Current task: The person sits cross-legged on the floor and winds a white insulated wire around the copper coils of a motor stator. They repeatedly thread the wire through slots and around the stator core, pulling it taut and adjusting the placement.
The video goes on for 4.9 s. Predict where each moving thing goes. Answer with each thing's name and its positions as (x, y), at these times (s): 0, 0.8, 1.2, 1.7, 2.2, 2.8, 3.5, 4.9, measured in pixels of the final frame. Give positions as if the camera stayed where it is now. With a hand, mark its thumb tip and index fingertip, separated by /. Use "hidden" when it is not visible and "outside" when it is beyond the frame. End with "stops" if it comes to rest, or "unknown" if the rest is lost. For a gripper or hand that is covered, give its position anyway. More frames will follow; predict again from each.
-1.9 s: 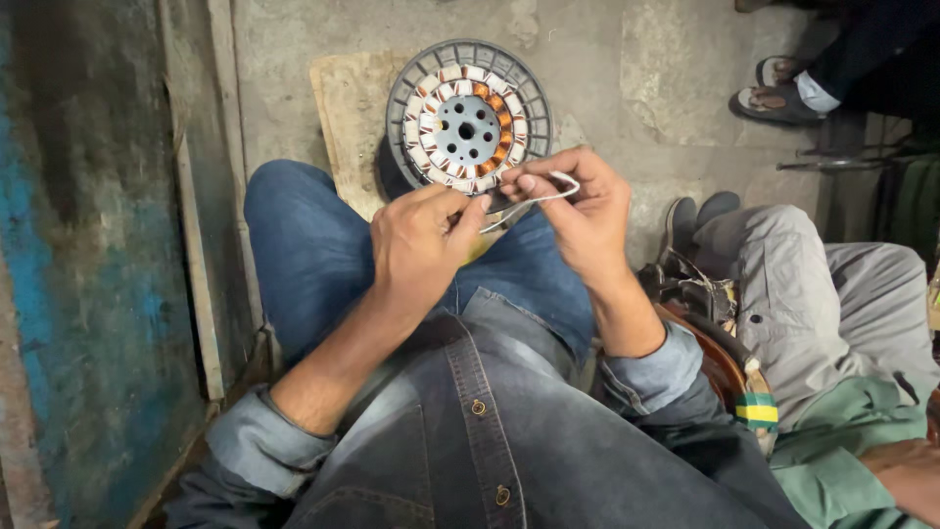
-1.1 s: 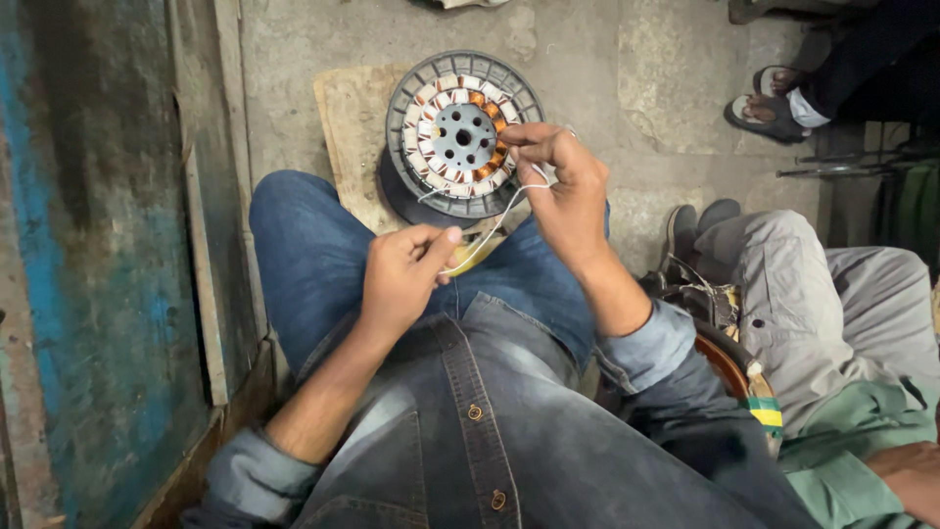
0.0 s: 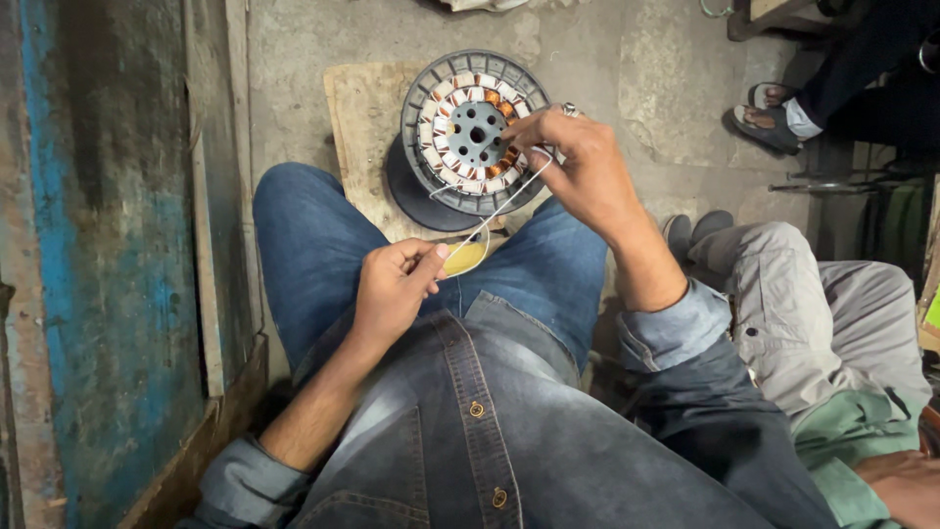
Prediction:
white insulated wire: (507, 203) (508, 178) (520, 154) (529, 164) (533, 175) (520, 167) (526, 150) (529, 184)
left hand: (443, 250)/(446, 261) (468, 226)/(469, 192) (484, 179)/(481, 166) (466, 185)/(479, 171) (467, 182)/(477, 169) (465, 185)/(478, 169) (467, 185)/(479, 170) (471, 178)/(467, 210)
right hand: (526, 152)/(524, 142) (496, 145)/(498, 132) (502, 132)/(497, 124) (513, 132)/(511, 123) (514, 142)/(513, 135) (505, 144)/(501, 135) (506, 131)/(507, 124) (526, 148)/(524, 140)

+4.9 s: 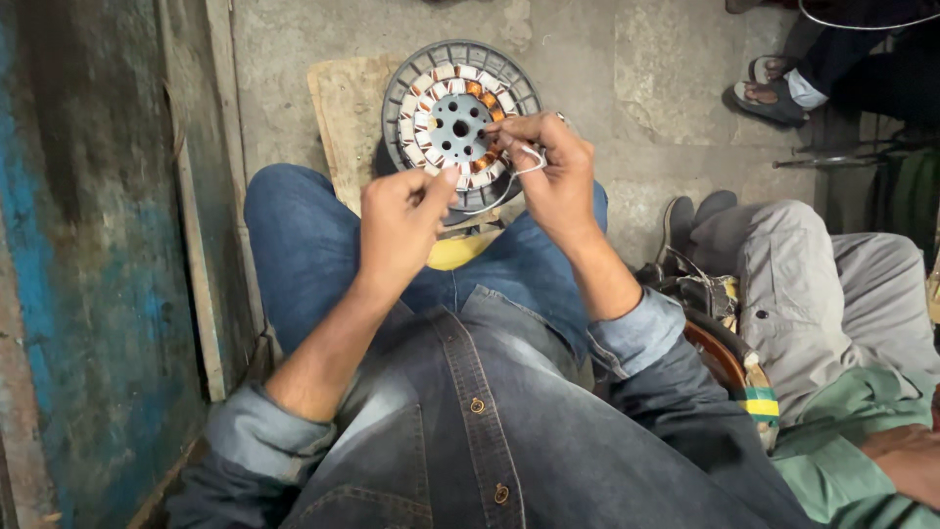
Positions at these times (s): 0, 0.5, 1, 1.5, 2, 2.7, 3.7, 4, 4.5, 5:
white insulated wire: (514, 176) (506, 180) (501, 173) (490, 163) (507, 164) (495, 163) (476, 163) (482, 169) (476, 154) (471, 156)
left hand: (453, 173)/(452, 205) (377, 219)/(383, 243) (374, 215)/(377, 239) (377, 215)/(379, 239) (380, 214)/(378, 241) (393, 223)/(384, 238) (394, 225)/(384, 240) (396, 225)/(385, 240) (399, 222)/(388, 236) (408, 216)/(399, 225)
right hand: (508, 139)/(506, 131) (502, 149)/(498, 139) (493, 141)/(482, 130) (476, 127)/(473, 123) (499, 123)/(496, 120) (475, 129)/(474, 127) (472, 137)/(475, 125) (468, 145)/(466, 133) (469, 127)/(469, 118) (468, 131)/(464, 128)

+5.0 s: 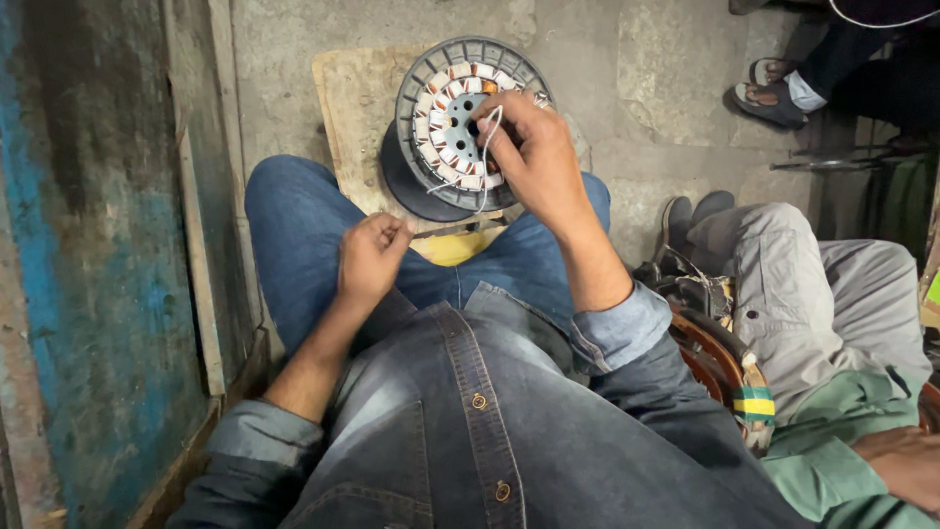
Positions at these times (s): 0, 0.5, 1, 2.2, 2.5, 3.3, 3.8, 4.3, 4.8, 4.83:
white insulated wire: (485, 153) (509, 179) (509, 215) (528, 218) (520, 214) (509, 176) (505, 215) (521, 184) (513, 150) (513, 150)
left hand: (417, 212)/(407, 221) (480, 175)/(466, 152) (494, 163)/(489, 157) (491, 185)/(485, 212) (483, 187)/(486, 217) (430, 224)/(433, 246) (436, 227)/(435, 244) (436, 228)/(436, 242) stops
right hand: (483, 128)/(479, 124) (509, 152)/(506, 141) (500, 176)/(509, 172) (520, 185)/(530, 186) (513, 185)/(520, 189) (509, 141)/(513, 145) (501, 182)/(508, 184) (512, 156)/(525, 156) (489, 125)/(487, 120) (490, 124)/(488, 119)

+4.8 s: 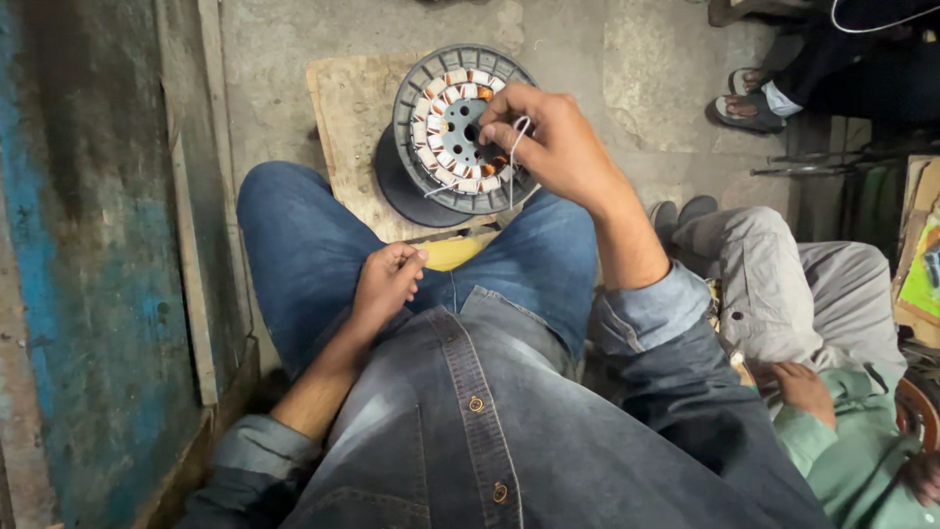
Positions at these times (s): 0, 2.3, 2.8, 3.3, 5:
white insulated wire: (513, 156) hidden hidden (541, 237) (520, 244)
left hand: (441, 231)/(441, 245) (449, 249)/(451, 239) (450, 224)/(457, 219) (466, 217)/(458, 217) outside

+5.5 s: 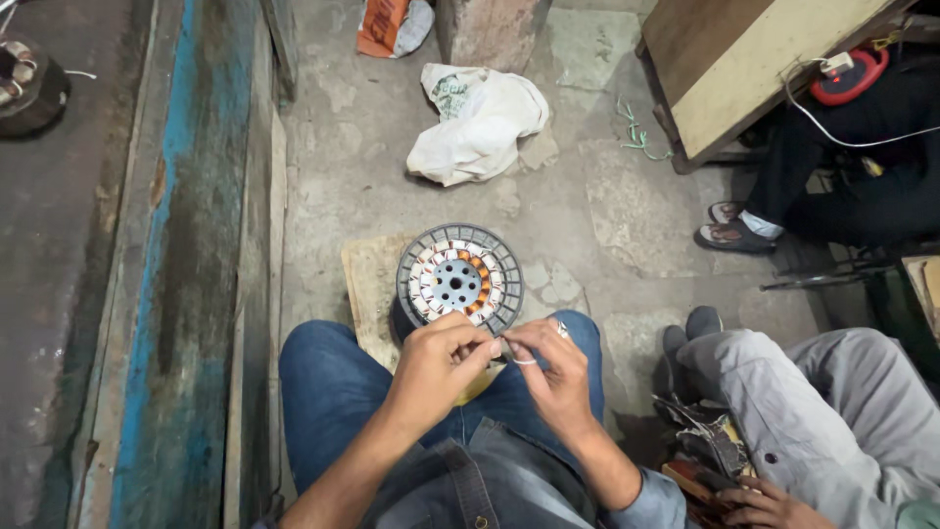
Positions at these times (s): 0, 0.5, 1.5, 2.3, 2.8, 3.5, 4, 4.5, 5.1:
white insulated wire: (521, 361) (503, 344) (483, 321) (478, 312) (472, 312) (479, 309) stops
left hand: (493, 346)/(489, 342) (478, 337)/(464, 356) (414, 369)/(405, 380) (415, 367)/(407, 376) (415, 369)/(407, 376) (416, 372)/(408, 377) (417, 370)/(408, 379) (419, 373)/(411, 377) (422, 372)/(417, 365)
right hand: (513, 343)/(510, 335) (494, 330)/(496, 323) (491, 295)/(467, 278) (482, 291)/(454, 283) (475, 293)/(449, 288) (485, 281)/(461, 279) (467, 284)/(450, 280) stops

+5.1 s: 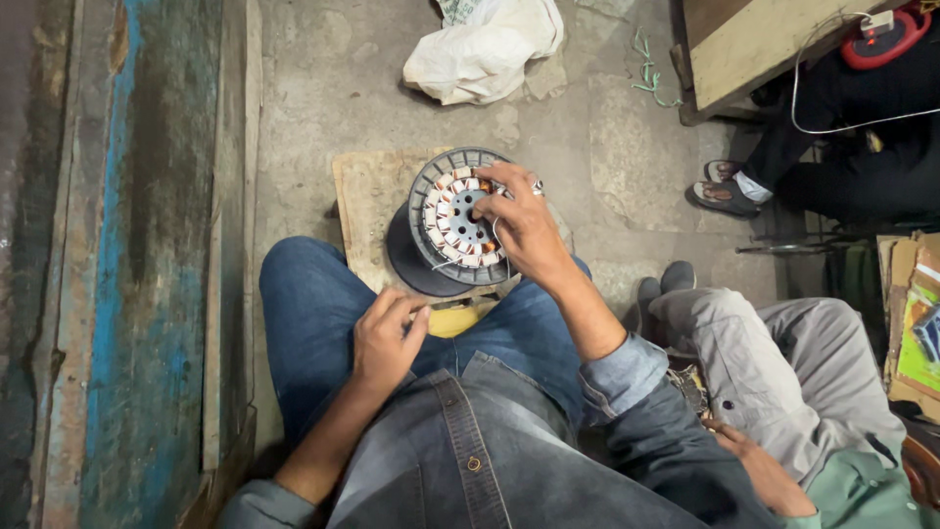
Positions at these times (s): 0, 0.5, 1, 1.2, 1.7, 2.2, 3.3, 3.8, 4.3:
left hand: (433, 304)/(427, 296) (480, 269)/(485, 251) (479, 268)/(487, 253) (476, 263)/(482, 254) (479, 259)/(484, 239) (479, 261)/(488, 251) (490, 261)/(499, 251) stops
right hand: (495, 217)/(477, 209) (499, 221)/(477, 211) (486, 209)/(476, 206) (492, 214)/(473, 202) (489, 219)/(485, 204) (497, 228)/(489, 218) (502, 238)/(494, 218) (503, 221)/(492, 209) (510, 218)/(495, 208)

